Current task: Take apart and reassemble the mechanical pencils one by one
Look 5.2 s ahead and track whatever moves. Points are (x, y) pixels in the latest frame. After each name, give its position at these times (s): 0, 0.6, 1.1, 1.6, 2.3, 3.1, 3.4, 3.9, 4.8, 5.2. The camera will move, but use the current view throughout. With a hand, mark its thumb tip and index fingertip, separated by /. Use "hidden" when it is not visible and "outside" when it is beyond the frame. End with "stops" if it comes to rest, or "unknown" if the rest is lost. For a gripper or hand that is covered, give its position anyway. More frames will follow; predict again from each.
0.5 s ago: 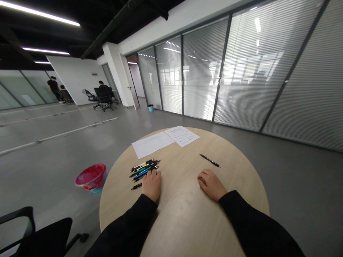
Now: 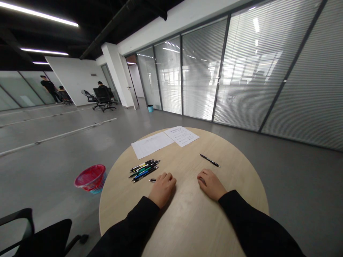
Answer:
black mechanical pencil: (154, 180) (178, 179) (181, 171) (185, 173) stops
left hand: (172, 183)/(175, 186) (176, 181)/(177, 181) (170, 172)/(168, 172) (173, 175)/(170, 175) (175, 178)/(173, 179) stops
right hand: (200, 180)/(199, 181) (200, 179)/(197, 176) (198, 174)/(195, 170) (198, 173)/(198, 175) (198, 174)/(198, 171) (198, 174)/(198, 174) stops

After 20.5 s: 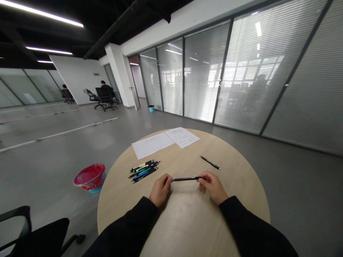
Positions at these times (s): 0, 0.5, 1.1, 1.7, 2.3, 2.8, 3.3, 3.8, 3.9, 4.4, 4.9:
black mechanical pencil: (186, 178) (187, 177) (188, 177) (188, 178) (188, 178) (188, 177) (190, 177) (192, 174) stops
small metal pencil tip cone: hidden (173, 178) (173, 177) (171, 179) (170, 179) (172, 178) (170, 177) (170, 179) (170, 179) (174, 182) (179, 187)
left hand: (173, 177)/(171, 184) (172, 177)/(171, 181) (173, 177)/(172, 179) (175, 181)/(171, 180) (175, 180)/(170, 180) (173, 178)/(171, 178) (171, 177)/(169, 176) (171, 182)/(172, 182) (170, 182)/(171, 181) (170, 183)/(171, 181) (177, 186)/(179, 182)
right hand: (198, 179)/(199, 179) (199, 178)/(200, 179) (199, 178)/(201, 178) (199, 178)/(200, 179) (198, 179)/(200, 179) (199, 179)/(201, 179) (199, 178)/(202, 179) (203, 175)/(205, 176) stops

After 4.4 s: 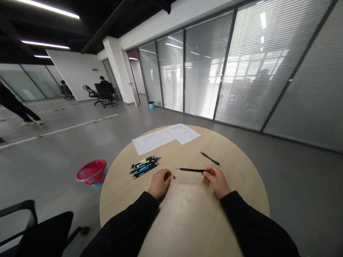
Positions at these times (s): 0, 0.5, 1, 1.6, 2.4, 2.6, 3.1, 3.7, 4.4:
small metal pencil tip cone: (174, 177) (180, 183) hidden hidden hidden hidden (171, 176) (171, 175) (172, 169)
left hand: (170, 179)/(171, 176) (177, 181)/(179, 178) (182, 183)/(182, 187) (173, 176)/(176, 177) (172, 179)/(176, 176) (172, 179)/(175, 176) (173, 179)/(173, 177) (172, 177)/(173, 178) (173, 174)/(174, 170)

